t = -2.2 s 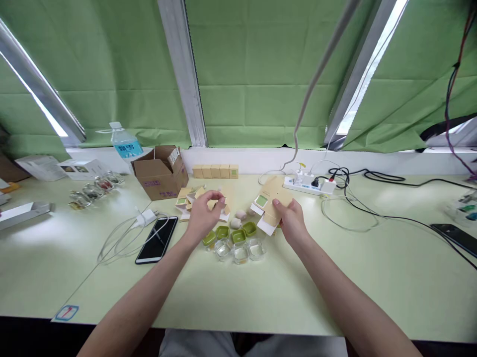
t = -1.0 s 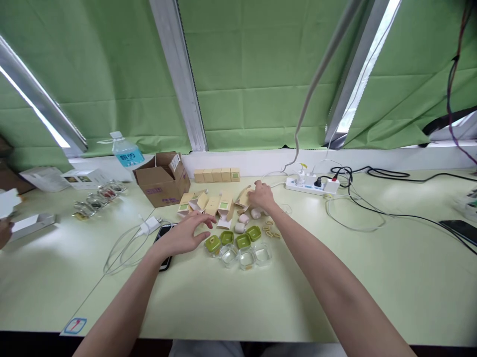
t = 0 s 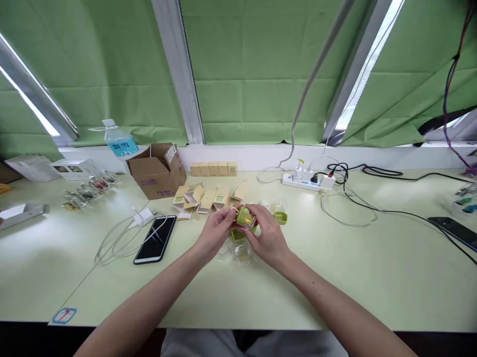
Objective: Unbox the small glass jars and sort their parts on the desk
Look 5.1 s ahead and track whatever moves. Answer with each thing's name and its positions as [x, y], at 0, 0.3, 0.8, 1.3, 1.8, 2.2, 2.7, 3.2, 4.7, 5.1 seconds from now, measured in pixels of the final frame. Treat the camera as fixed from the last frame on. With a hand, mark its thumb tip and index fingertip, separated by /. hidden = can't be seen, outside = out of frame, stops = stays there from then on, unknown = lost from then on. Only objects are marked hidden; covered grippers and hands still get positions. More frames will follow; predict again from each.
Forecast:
green jar base: [243, 216] [237, 223] [221, 212] [224, 216] [232, 221] [235, 229] [241, 220] [239, 221] [233, 211] [236, 221]
clear jar cover: [250, 220] [245, 229] [261, 215] [275, 234] hidden hidden hidden hidden hidden hidden
white egg-shaped insert: hidden hidden [228, 214] [230, 219] [238, 222] [242, 230] [246, 225] [249, 220] hidden hidden
left hand: [240, 211]/[247, 208] [235, 210]/[239, 211] [219, 206]/[226, 205] [224, 210]/[231, 211] [235, 213]/[239, 216] [242, 216]/[246, 221] [243, 224]/[247, 211] [247, 231]/[249, 209] [237, 220]/[234, 204] [243, 233]/[242, 213]
right hand: [241, 226]/[242, 205] [239, 232]/[238, 212] [255, 223]/[255, 201] [282, 243]/[266, 226] [258, 225]/[249, 212] [244, 234]/[236, 219] [246, 229]/[243, 215] [249, 225]/[246, 212] [256, 208]/[251, 209] [246, 216]/[241, 222]

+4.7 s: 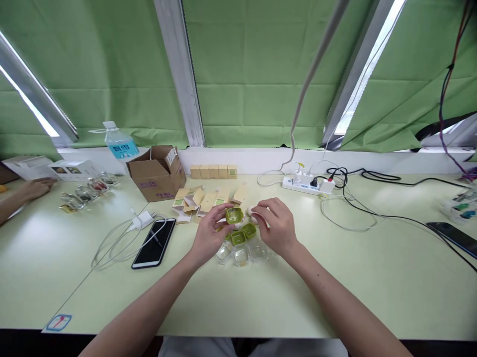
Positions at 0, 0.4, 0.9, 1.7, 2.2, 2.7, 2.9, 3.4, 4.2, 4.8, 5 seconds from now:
green jar base: [234, 215] [236, 226] [237, 224] [237, 222] [232, 214] [229, 216] [218, 221] [208, 245] stops
small gold ring: [234, 216] hidden hidden hidden [276, 213] [269, 222] [270, 223] hidden hidden hidden hidden
left hand: [237, 225]/[234, 208] [244, 237]/[243, 217] [240, 234]/[243, 215] [238, 231]/[241, 213] [232, 223]/[233, 206] [227, 223]/[233, 209] [217, 229]/[219, 214] [208, 252]/[208, 240] [216, 182]/[214, 172] [231, 179]/[233, 167] [234, 177]/[234, 168]
right hand: [256, 213]/[251, 213] [246, 221]/[242, 227] [245, 221]/[240, 222] [247, 223]/[242, 223] [278, 212]/[282, 214] [274, 224]/[270, 226] [277, 220]/[273, 223] [281, 216]/[277, 217] [286, 213]/[282, 215] [294, 207]/[290, 207] [294, 206]/[290, 206]

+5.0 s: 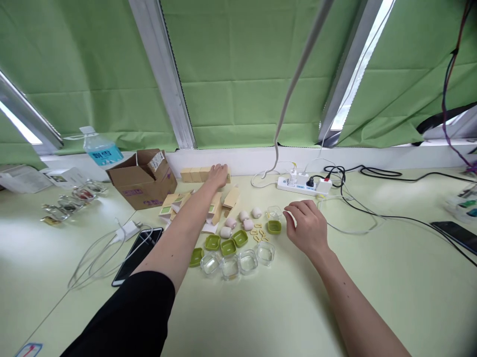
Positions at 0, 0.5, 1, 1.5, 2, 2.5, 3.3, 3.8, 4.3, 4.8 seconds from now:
small tan carton with green label: [227, 176] [226, 187] [239, 252] [240, 239] [246, 242] [249, 246] [252, 238] [295, 212] [295, 225] [292, 235]
green jar base: hidden hidden hidden hidden hidden hidden [226, 228] [208, 217] [220, 224] [233, 235]
clear jar cover: hidden hidden hidden hidden hidden hidden [236, 229] [218, 218] [230, 227] [243, 240]
left hand: [226, 180]/[226, 171] [229, 186]/[224, 174] [227, 228]/[230, 210] [233, 235]/[233, 216] [215, 231]/[229, 215] [231, 236]/[233, 243] [221, 223]/[215, 228] [206, 212]/[200, 219] [219, 219]/[212, 224] [232, 230]/[222, 234]
right hand: [287, 213]/[283, 212] [273, 218]/[272, 206] [237, 241]/[238, 221] [246, 234]/[240, 219] [242, 242]/[241, 223] [248, 242]/[244, 224] [253, 238]/[247, 217] [295, 220]/[299, 205] [277, 215]/[287, 193] [235, 248]/[237, 226]

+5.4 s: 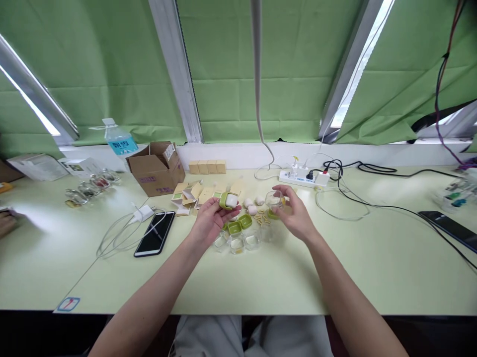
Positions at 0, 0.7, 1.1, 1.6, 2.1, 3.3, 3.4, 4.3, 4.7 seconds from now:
green jar base: [224, 200] [225, 203] [232, 208] [240, 220] [242, 213] [242, 212] [232, 203] [222, 204] [227, 208]
white egg-shaped insert: [232, 200] [230, 202] [239, 208] [247, 224] [249, 217] [258, 206] [270, 198] [256, 225] [255, 226]
small gold ring: hidden hidden hidden hidden hidden hidden [232, 203] [222, 204] [227, 208]
left hand: [223, 201]/[223, 202] [222, 201]/[229, 200] [232, 205]/[239, 208] [241, 208]/[244, 207] [248, 220]/[248, 200] [244, 220]/[245, 203] [236, 213]/[235, 194] [227, 214]/[222, 198] [230, 219]/[228, 201]
right hand: [272, 208]/[272, 191] [293, 228]/[279, 219] [269, 214]/[265, 196] [248, 229]/[240, 210] [249, 222]/[244, 208] [257, 211]/[257, 201] [266, 202]/[270, 193] [263, 230]/[255, 224] [262, 228]/[252, 221]

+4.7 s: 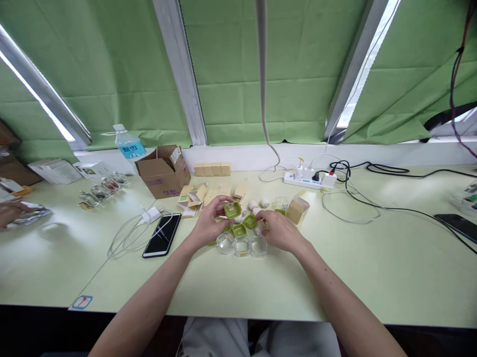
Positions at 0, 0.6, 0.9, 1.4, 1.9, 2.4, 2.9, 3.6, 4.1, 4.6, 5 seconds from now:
green jar base: [233, 210] [242, 223] [240, 224] [235, 213] [224, 207] [213, 210] [208, 220] [213, 225] stops
small gold ring: [233, 210] [244, 211] [251, 211] [263, 212] [269, 218] hidden hidden hidden hidden hidden hidden
left hand: [236, 221]/[233, 203] [244, 234]/[249, 215] [243, 234]/[249, 217] [231, 221]/[239, 205] [226, 215]/[226, 200] [212, 217]/[216, 205] [205, 228]/[209, 216] [203, 220]/[210, 213] [211, 182]/[212, 170] [226, 176]/[227, 162] [232, 173]/[230, 165]
right hand: [267, 231]/[257, 223] [251, 220]/[245, 226] [250, 222]/[244, 224] [267, 210]/[264, 213] [273, 216]/[269, 220] [293, 197]/[288, 200] [324, 199]/[321, 195] [318, 201]/[315, 197] [321, 199]/[317, 195] [318, 203]/[316, 195] [318, 202]/[316, 195]

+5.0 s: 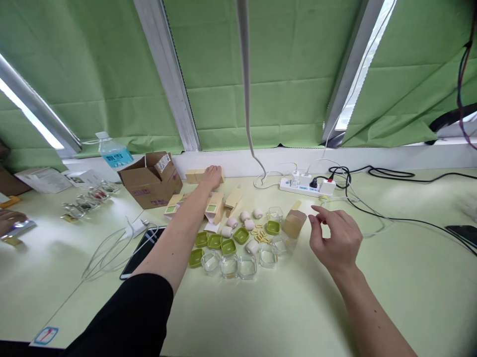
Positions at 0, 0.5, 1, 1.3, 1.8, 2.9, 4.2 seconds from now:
small tan carton: [219, 177] [222, 181] [225, 236] [227, 246] [229, 246] [239, 240] [248, 231]
clear jar with green base: hidden hidden hidden hidden hidden [240, 233] [213, 223]
left hand: [225, 180]/[223, 172] [223, 180]/[218, 173] [231, 228]/[228, 213] [232, 238]/[234, 222] [215, 231]/[225, 215] [229, 236]/[228, 216] [200, 213]/[200, 219]
right hand: [313, 218]/[311, 209] [304, 225]/[301, 217] [221, 246]/[227, 221] [235, 248]/[233, 227] [236, 249]/[235, 226] [243, 242]/[241, 220] [248, 233]/[253, 214]

